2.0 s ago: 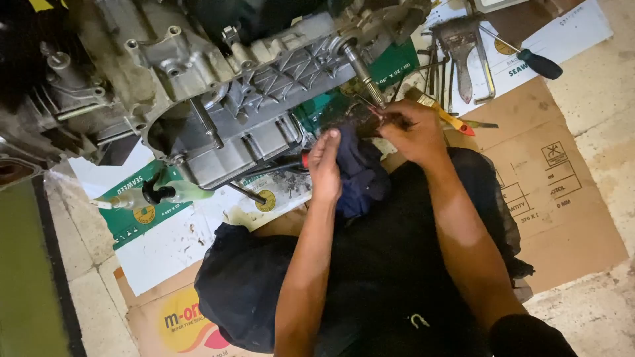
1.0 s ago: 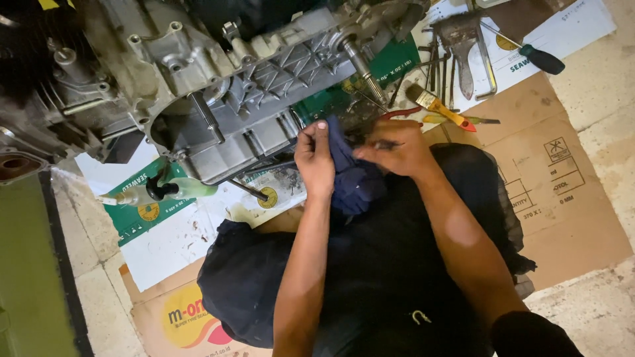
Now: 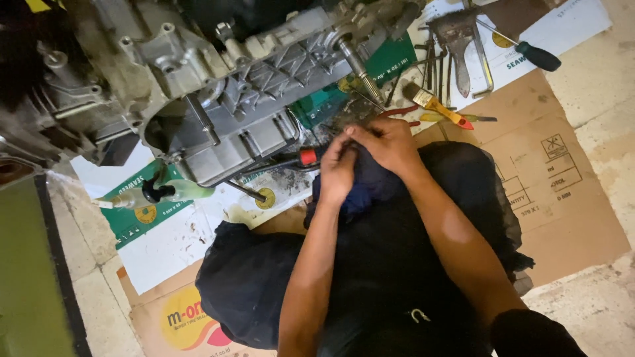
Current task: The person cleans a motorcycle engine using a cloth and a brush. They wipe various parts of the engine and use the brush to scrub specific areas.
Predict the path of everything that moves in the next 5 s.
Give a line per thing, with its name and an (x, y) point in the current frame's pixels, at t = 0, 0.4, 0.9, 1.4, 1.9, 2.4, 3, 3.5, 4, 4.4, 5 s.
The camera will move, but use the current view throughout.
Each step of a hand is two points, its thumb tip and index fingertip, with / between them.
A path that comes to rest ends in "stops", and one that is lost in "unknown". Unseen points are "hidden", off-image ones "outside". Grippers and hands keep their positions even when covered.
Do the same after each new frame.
dark blue cloth: (363, 183) (372, 181) (355, 186) (354, 182) (357, 180) (357, 176) (364, 158) (358, 152) (364, 158) (366, 163) (352, 175)
small red-tipped pick tool: (367, 125) (365, 112) (377, 146) hidden hidden hidden (366, 111) (358, 90) (358, 95) (364, 110) (340, 130)
left hand: (355, 149)/(358, 130) (362, 171)/(350, 138) (350, 162)/(343, 159) (336, 152)/(340, 152) (336, 148)/(338, 153) (334, 142)/(334, 132) (346, 87)/(350, 91) (349, 61)/(354, 79) (344, 79)/(349, 89) (345, 92)/(356, 102) (328, 143)/(324, 132)
right hand: (352, 127)/(366, 145) (361, 114)/(362, 131) (358, 165)/(364, 155) (362, 144)/(367, 163) (363, 154)/(380, 170) (355, 145)/(353, 135) (352, 121)/(356, 95) (345, 83)/(343, 74) (350, 92)/(353, 93) (356, 108)/(352, 98) (337, 136)/(333, 122)

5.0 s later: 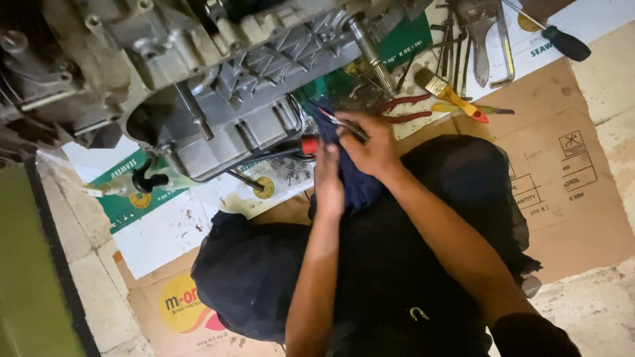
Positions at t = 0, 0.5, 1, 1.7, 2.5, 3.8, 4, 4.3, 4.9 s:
dark blue cloth: (355, 174) (344, 149) (346, 154) (330, 163) (334, 170) (328, 186) (327, 186) (328, 190) (323, 164)
small red-tipped pick tool: (344, 125) (332, 95) (334, 100) (321, 87) (316, 111) (276, 143) (274, 139) (280, 148) (307, 135)
left hand: (331, 140)/(327, 125) (312, 106)/(311, 100) (310, 118)/(318, 114) (313, 151)/(308, 139) (310, 145)/(303, 131) (298, 153)/(298, 134) (298, 152)/(296, 133) (300, 159)/(299, 139) (298, 149)/(295, 136)
right hand: (341, 131)/(337, 115) (332, 98)/(325, 88) (312, 111)/(322, 94) (311, 89)/(314, 93) (301, 118)/(312, 128) (272, 157)/(276, 118) (269, 156)/(278, 113) (283, 167)/(282, 127) (311, 147)/(310, 131)

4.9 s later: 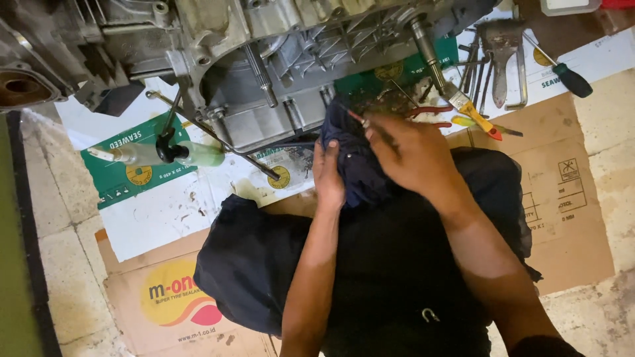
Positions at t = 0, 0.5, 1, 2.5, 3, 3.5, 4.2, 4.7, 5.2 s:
dark blue cloth: (357, 159) (350, 163) (349, 172) (320, 176) (327, 186) (320, 189) (326, 190) (324, 199) (327, 197)
small red-tipped pick tool: (365, 123) (346, 111) hidden hidden hidden hidden hidden hidden hidden
left hand: (336, 140)/(332, 129) (335, 131)/(349, 130) (334, 128)/(341, 118) (303, 133)/(312, 127) (299, 120)/(309, 118) (296, 114)/(310, 118) (298, 136)/(318, 141) (303, 143)/(319, 138) (302, 142)/(316, 135)
right hand: (370, 134)/(367, 119) (347, 128)/(348, 118) (338, 126)/(336, 113) (297, 152)/(293, 124) (307, 129)/(305, 118) (309, 131)/(310, 127) (303, 132)/(300, 126) (302, 146)/(301, 132) (300, 137)/(302, 133)

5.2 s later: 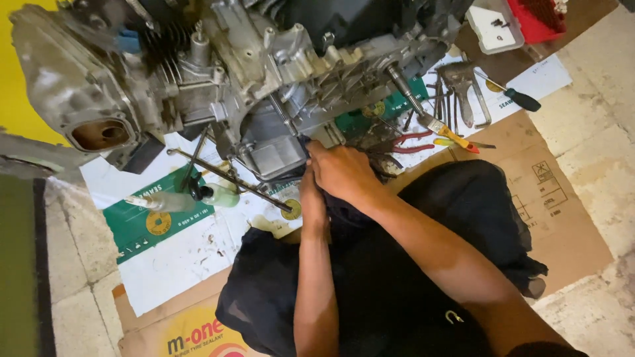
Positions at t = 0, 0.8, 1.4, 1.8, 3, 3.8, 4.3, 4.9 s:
dark blue cloth: (342, 208) (351, 199) (359, 206) (351, 208) (348, 206) (365, 208) (370, 201) (393, 189)
small red-tipped pick tool: hidden (368, 165) (353, 223) (372, 220) (383, 193) hidden hidden hidden
left hand: (316, 163)/(325, 159) (335, 187)/(338, 172) (305, 185)/(335, 198) (322, 197)/(323, 186) (301, 186)/(309, 196) (355, 186)/(358, 183) (342, 176)/(350, 174) (366, 164)/(370, 174)
right hand: (315, 157)/(315, 156) (385, 179)/(369, 179) (359, 233)/(355, 227) (382, 227)/(375, 226) (394, 213)/(390, 197) (367, 201)/(363, 191) (379, 171)/(375, 175) (430, 187)/(402, 150)

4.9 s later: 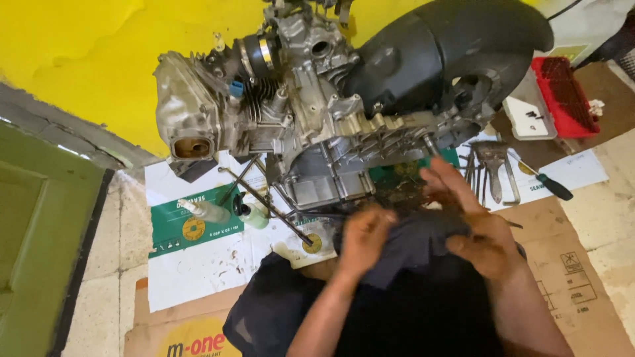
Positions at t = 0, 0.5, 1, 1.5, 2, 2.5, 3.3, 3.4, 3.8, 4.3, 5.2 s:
dark blue cloth: (412, 243) (397, 153) (394, 148) (382, 143) (379, 129) (376, 117) (377, 139) (374, 139) (379, 142) (385, 135) (367, 152)
left hand: (391, 216)/(393, 225) (386, 232)/(383, 197) (390, 239)/(395, 225) (407, 240)/(413, 229) (409, 247)/(417, 236) (404, 245)/(413, 231) (394, 246)/(405, 236) (393, 248)/(404, 237) (391, 238)/(402, 230) (401, 244)/(410, 234) (399, 244)/(407, 236)
right hand: (443, 243)/(424, 209) (353, 64)/(344, 53) (344, 60)/(341, 50) (313, 71)/(329, 47) (328, 58)/(335, 51) (357, 45)/(343, 38) (338, 46)/(349, 62) (349, 43)/(353, 66) (346, 55)/(352, 64) (332, 74)/(335, 68) (307, 134)/(328, 127)

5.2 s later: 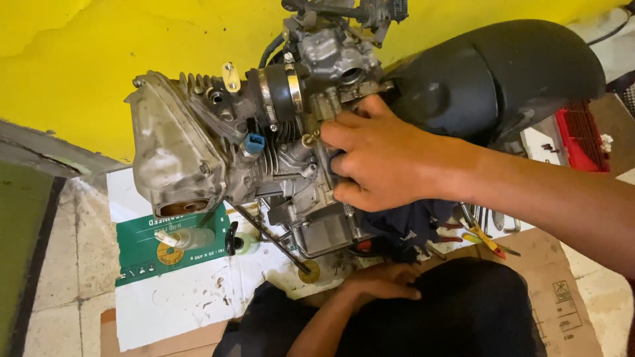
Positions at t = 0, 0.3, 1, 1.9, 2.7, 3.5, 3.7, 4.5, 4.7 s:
dark blue cloth: (412, 220) (415, 204) (416, 215) (410, 211) (420, 262) (378, 281) (378, 283) (400, 282) (403, 290)
wide dirty wooden-handled paintbrush: (499, 203) (499, 203) (499, 203) (499, 203) (499, 203) (494, 190) (510, 188) (467, 295) (474, 316)
left hand: (418, 296)/(419, 276) (421, 294)/(423, 275) (419, 291)/(419, 273) (415, 289)/(412, 274) (371, 306)/(377, 297) (386, 304)/(357, 270) (381, 300)/(368, 268) (378, 241)/(399, 232) (389, 256)/(428, 251)
right hand: (337, 190)/(359, 178) (332, 179)/(341, 183) (335, 194)/(357, 194) (342, 188)/(348, 177) (471, 301)/(456, 262) (489, 215)/(498, 218) (510, 209)/(520, 211) (468, 304)/(471, 292) (475, 331)/(474, 312)

